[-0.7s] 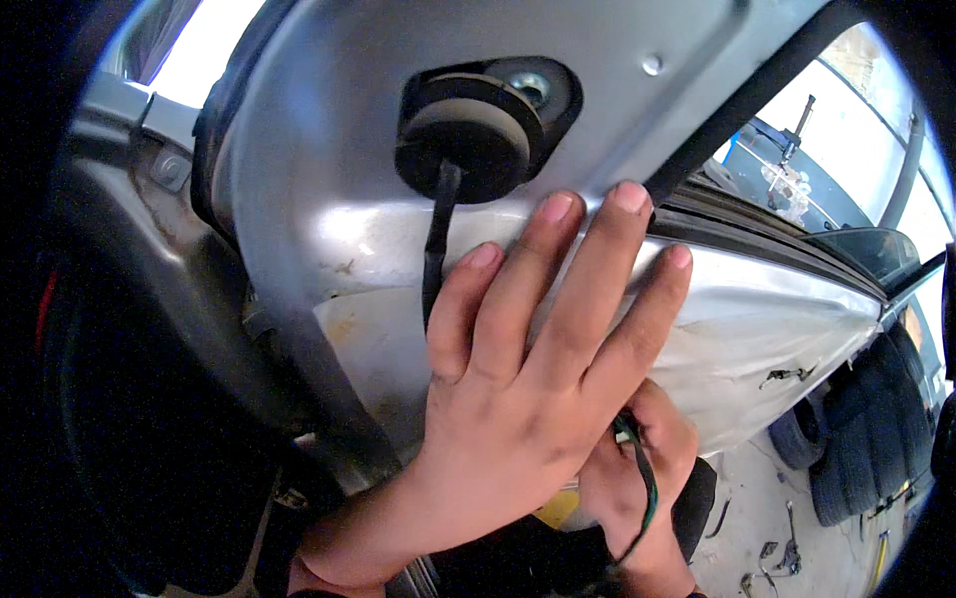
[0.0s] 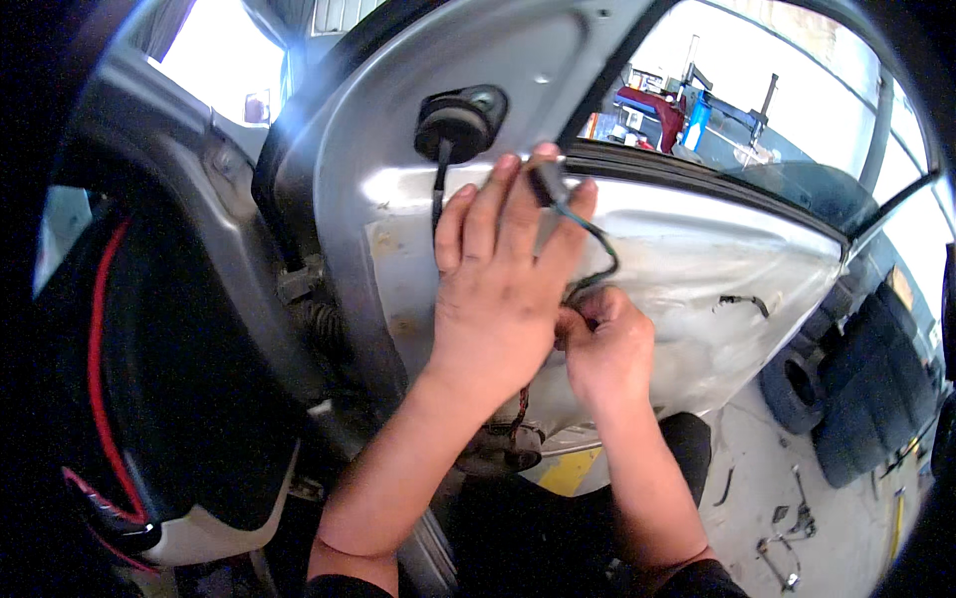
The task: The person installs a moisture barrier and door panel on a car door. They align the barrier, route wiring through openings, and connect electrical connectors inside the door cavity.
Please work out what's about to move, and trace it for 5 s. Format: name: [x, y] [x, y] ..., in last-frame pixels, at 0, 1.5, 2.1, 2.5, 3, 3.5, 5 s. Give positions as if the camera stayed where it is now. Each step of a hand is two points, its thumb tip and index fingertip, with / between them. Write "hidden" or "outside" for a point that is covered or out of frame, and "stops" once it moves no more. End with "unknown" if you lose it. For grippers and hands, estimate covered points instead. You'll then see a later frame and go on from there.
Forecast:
green and black wiring harness with connector: [602, 242] [632, 355] stops
small round black tweeter: [451, 129] [451, 129] [451, 129] [451, 129] [448, 158] [438, 186] outside
left hand: [549, 282]/[588, 192] [436, 590]/[433, 582] outside/[454, 589] [515, 467]/[462, 462] [494, 191]/[440, 165] [490, 178]/[434, 176] outside
right hand: [557, 311]/[582, 320] [794, 316]/[802, 298] [730, 263]/[704, 209] [711, 229]/[697, 187] [671, 198]/[663, 165] [670, 200]/[664, 163] [643, 272]/[629, 220]

